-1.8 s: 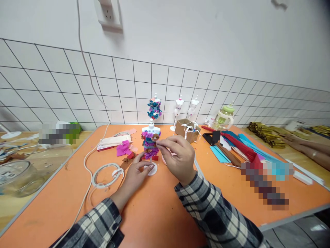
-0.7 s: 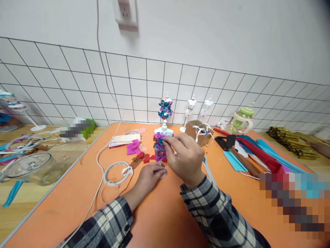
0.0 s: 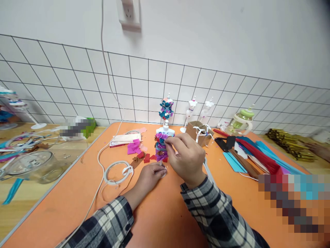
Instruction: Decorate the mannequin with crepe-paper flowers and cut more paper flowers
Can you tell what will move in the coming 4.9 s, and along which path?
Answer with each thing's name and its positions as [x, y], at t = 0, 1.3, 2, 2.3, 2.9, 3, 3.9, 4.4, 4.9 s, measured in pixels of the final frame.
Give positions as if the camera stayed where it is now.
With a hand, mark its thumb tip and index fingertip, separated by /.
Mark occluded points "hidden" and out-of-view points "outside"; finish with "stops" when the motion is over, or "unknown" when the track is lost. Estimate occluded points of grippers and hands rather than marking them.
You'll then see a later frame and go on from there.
left hand: [165, 171]/[168, 173] [161, 168]/[162, 168] [162, 173]/[166, 177] [162, 174]/[165, 177] [161, 171]/[162, 174] [165, 169]/[167, 173] unknown
right hand: [170, 140]/[167, 143] [172, 180]/[169, 177] [165, 175]/[161, 175] [165, 176]/[162, 176] [172, 169]/[170, 169] [172, 159]/[169, 160] [167, 146]/[164, 147] [169, 145]/[166, 147] [170, 145]/[165, 144]

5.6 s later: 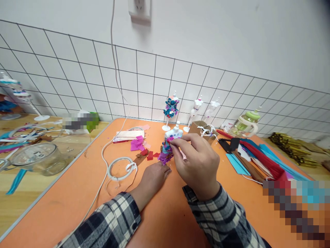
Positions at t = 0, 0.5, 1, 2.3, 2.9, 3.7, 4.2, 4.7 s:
small mannequin with purple, blue and brown paper dress: [167, 148] [167, 148] [166, 142] [161, 141] [159, 140] [166, 134] [167, 136] [176, 140]
left hand: [167, 169]/[165, 174] [168, 170]/[165, 175] [167, 169]/[166, 163] [170, 175]/[169, 178] [162, 162]/[160, 163] [165, 166]/[164, 165] [164, 166]/[164, 165] [165, 168]/[166, 168]
right hand: [176, 143]/[173, 143] [176, 143]/[172, 142] [178, 176]/[174, 173] [175, 168]/[170, 167] [190, 155]/[185, 151] [197, 145]/[194, 136] [189, 129]/[194, 124] [190, 129]/[193, 128]

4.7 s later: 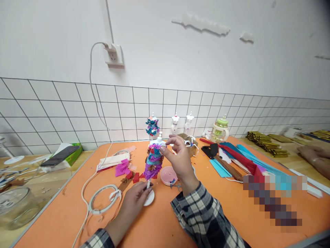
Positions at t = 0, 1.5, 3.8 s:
right hand: [161, 147]/[165, 145] [162, 149]/[161, 147] [178, 178]/[175, 176]

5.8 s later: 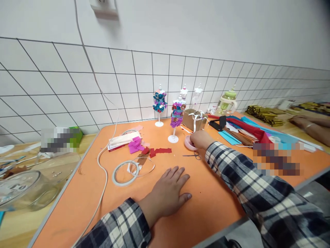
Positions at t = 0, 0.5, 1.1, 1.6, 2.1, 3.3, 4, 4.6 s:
small metal scissors: [192, 156] [192, 156] [192, 156] hidden hidden [186, 151] [184, 155] [189, 164]
brown crepe paper piece: [142, 159] [142, 159] [142, 159] [142, 159] hidden [147, 157] [146, 158] [162, 157]
left hand: [191, 196]/[189, 177] [188, 197]/[189, 178] [188, 199]/[190, 178] [184, 186]/[185, 175] [147, 158]/[142, 158] [145, 156]/[144, 158] [143, 149]/[140, 148] [162, 164]/[159, 159]
right hand: [193, 144]/[194, 144] [197, 124]/[195, 125] [208, 107]/[208, 108] [187, 150]/[185, 148] [187, 156]/[186, 158] [191, 154]/[187, 154] [191, 156]/[187, 155] [194, 158]/[188, 159]

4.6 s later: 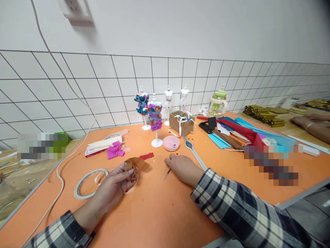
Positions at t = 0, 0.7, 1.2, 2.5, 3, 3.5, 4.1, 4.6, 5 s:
small metal scissors: [168, 172] [170, 159] [164, 161] [164, 164] [164, 166] [162, 179] [157, 194] stops
brown crepe paper piece: [136, 165] [132, 169] [127, 164] [152, 169] [149, 175] [131, 177] [146, 179] stops
left hand: [134, 172]/[131, 167] [131, 167]/[134, 167] [129, 172]/[131, 167] [152, 186]/[149, 167] [151, 181]/[151, 176] [138, 168]/[137, 168] [149, 183]/[149, 176] [149, 188]/[150, 176] [147, 186]/[148, 174]
right hand: [175, 165]/[170, 166] [178, 164]/[176, 165] [176, 163]/[170, 163] [154, 173]/[162, 165] [153, 173]/[162, 168] [152, 189]/[156, 186] [152, 209]/[151, 210] stops

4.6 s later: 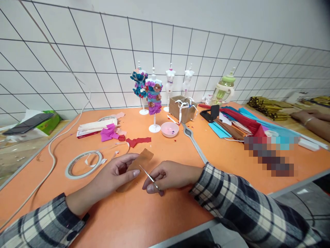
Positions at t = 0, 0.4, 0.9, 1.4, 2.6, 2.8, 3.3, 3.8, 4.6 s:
small metal scissors: [151, 179] [150, 178] [150, 178] [150, 179] [150, 180] [152, 180] [153, 184] stops
brown crepe paper piece: [139, 165] [139, 166] [139, 166] [139, 168] [131, 179] [130, 181] [134, 185] [135, 186] [137, 187]
left hand: [142, 172]/[144, 160] [141, 170]/[143, 158] [142, 172]/[145, 158] [139, 172]/[144, 156] [140, 171]/[142, 165] [141, 174]/[142, 169] [145, 178]/[141, 180] [144, 181]/[136, 187] [146, 183]/[139, 188]
right hand: [146, 194]/[145, 194] [146, 195]/[145, 192] [146, 195]/[144, 193] [148, 197]/[144, 193] [148, 198]/[141, 195] [149, 198]/[140, 196] [149, 200]/[140, 201] [151, 201]/[142, 205] [152, 203]/[141, 206]

